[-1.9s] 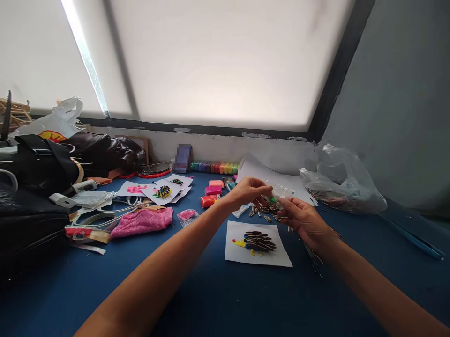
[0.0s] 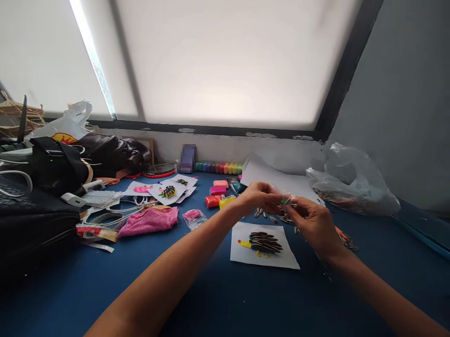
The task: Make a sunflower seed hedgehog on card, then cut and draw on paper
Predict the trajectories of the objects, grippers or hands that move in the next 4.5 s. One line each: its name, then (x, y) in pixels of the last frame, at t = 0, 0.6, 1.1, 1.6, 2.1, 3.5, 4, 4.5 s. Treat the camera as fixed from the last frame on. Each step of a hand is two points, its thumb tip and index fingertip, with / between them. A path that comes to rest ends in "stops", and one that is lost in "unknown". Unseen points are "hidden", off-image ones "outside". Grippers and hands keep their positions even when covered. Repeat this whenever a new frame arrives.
small clear plastic bag: (287, 198) (284, 198) (283, 195) (262, 189) (238, 194) (208, 210) stops
lump of green clay: (284, 200) (281, 202) (296, 197) (286, 203) (283, 209) hidden hidden hidden
left hand: (288, 197)/(278, 199) (280, 198)/(274, 198) (277, 196)/(274, 197) (254, 189)/(259, 184) (230, 196)/(235, 192) (272, 206)/(271, 206) (278, 218)/(279, 211) (277, 215)/(279, 215)
right hand: (281, 206)/(278, 202) (278, 207)/(275, 202) (291, 196)/(292, 197) (286, 200)/(284, 200) (279, 207)/(278, 208) (281, 212)/(272, 197) (285, 198)/(272, 192) (289, 195)/(273, 192)

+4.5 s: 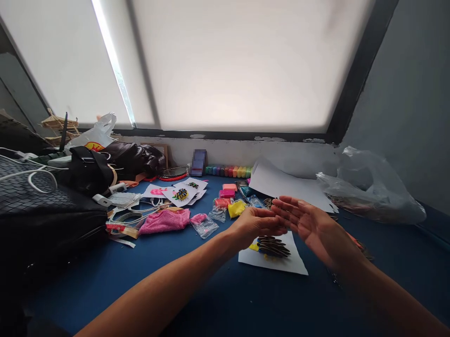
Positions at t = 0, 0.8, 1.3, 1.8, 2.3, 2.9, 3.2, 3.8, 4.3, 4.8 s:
left hand: (283, 220)/(287, 220) (285, 221)/(285, 220) (267, 195)/(264, 208) (281, 203)/(276, 208) (289, 210)/(283, 220) (287, 208)/(282, 220) (289, 209)/(286, 221) (292, 215)/(285, 222) (290, 207)/(282, 221) (287, 212)/(283, 219)
right hand: (296, 201)/(280, 197) (292, 202)/(281, 204) (293, 216)/(298, 220) (288, 210)/(288, 213) (283, 213)/(280, 212) (283, 214)/(278, 212) (284, 214)/(280, 213) (282, 214)/(282, 218) (280, 214)/(277, 210) (282, 216)/(277, 213)

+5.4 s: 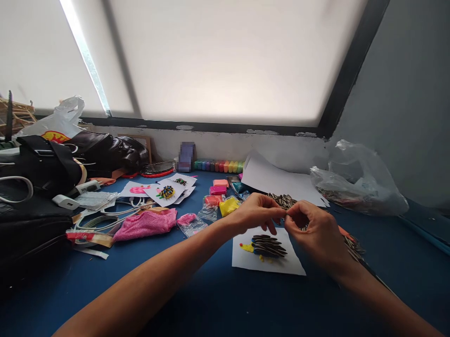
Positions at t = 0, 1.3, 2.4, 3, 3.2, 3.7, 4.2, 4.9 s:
left hand: (290, 214)/(285, 220) (258, 205)/(256, 210) (258, 213)/(256, 218) stops
right hand: (285, 217)/(288, 223) (280, 212)/(291, 234) (275, 224)/(291, 242) (281, 226)/(282, 236) (279, 230)/(278, 237) (271, 227)/(271, 236) (266, 231)/(262, 238) (268, 232)/(262, 236)

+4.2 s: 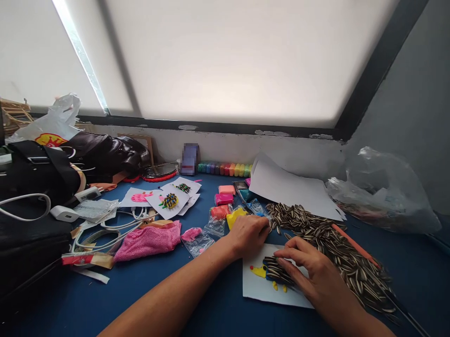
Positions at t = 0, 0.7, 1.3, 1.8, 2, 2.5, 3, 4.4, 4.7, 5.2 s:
tiny green clay ball: hidden hidden hidden (284, 255) hidden hidden hidden hidden hidden (275, 258)
right hand: (280, 257)/(275, 264) (283, 258)/(275, 261) (283, 256)/(280, 265) (285, 252)/(278, 252) (292, 244)/(287, 248) (295, 236)/(299, 253) (299, 242)/(297, 248) (287, 246)/(288, 262) (284, 253)/(284, 260) (280, 257)/(273, 262)

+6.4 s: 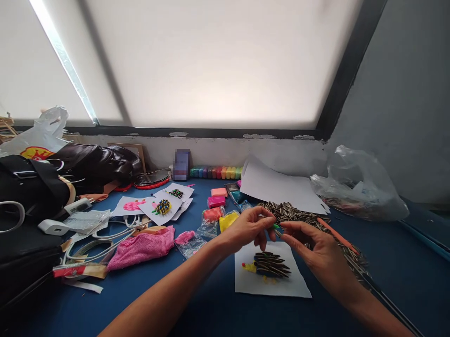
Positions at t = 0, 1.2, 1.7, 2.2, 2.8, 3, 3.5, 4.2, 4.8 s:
lump of green clay: (276, 227) (275, 226) (255, 219) (253, 215) (272, 224) hidden hidden hidden hidden
left hand: (279, 216)/(275, 221) (281, 221)/(274, 229) (261, 208)/(257, 212) (253, 208)/(256, 209) (278, 219)/(278, 223) (294, 230)/(292, 242) (292, 230)/(279, 237) (293, 226)/(280, 239) (296, 231)/(283, 239)
right hand: (281, 234)/(277, 228) (298, 225)/(298, 229) (285, 230)/(283, 236) (285, 231)/(282, 234) (286, 233)/(283, 233) (286, 234)/(281, 231) (285, 234)/(282, 233) stops

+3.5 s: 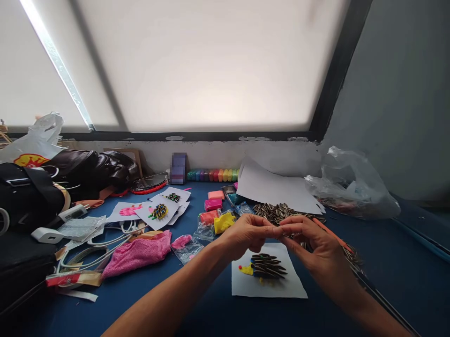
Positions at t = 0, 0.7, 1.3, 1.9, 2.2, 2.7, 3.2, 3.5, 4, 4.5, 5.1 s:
left hand: (285, 230)/(274, 237) (286, 227)/(274, 240) (289, 231)/(278, 239) (287, 233)/(278, 238) (286, 236)/(281, 241) (277, 218)/(275, 226) (274, 223)/(275, 226) (275, 225)/(278, 229) (274, 222)/(270, 227) (287, 223)/(280, 233) (258, 213)/(256, 213)
right hand: (278, 234)/(276, 233) (279, 233)/(277, 234) (282, 233)/(279, 233) (283, 233)/(279, 236) (285, 237)/(285, 242) (283, 234)/(281, 237) (278, 237)/(273, 236) (278, 239)/(278, 248) (276, 244)/(268, 240) (281, 230)/(273, 224) (283, 230)/(293, 254)

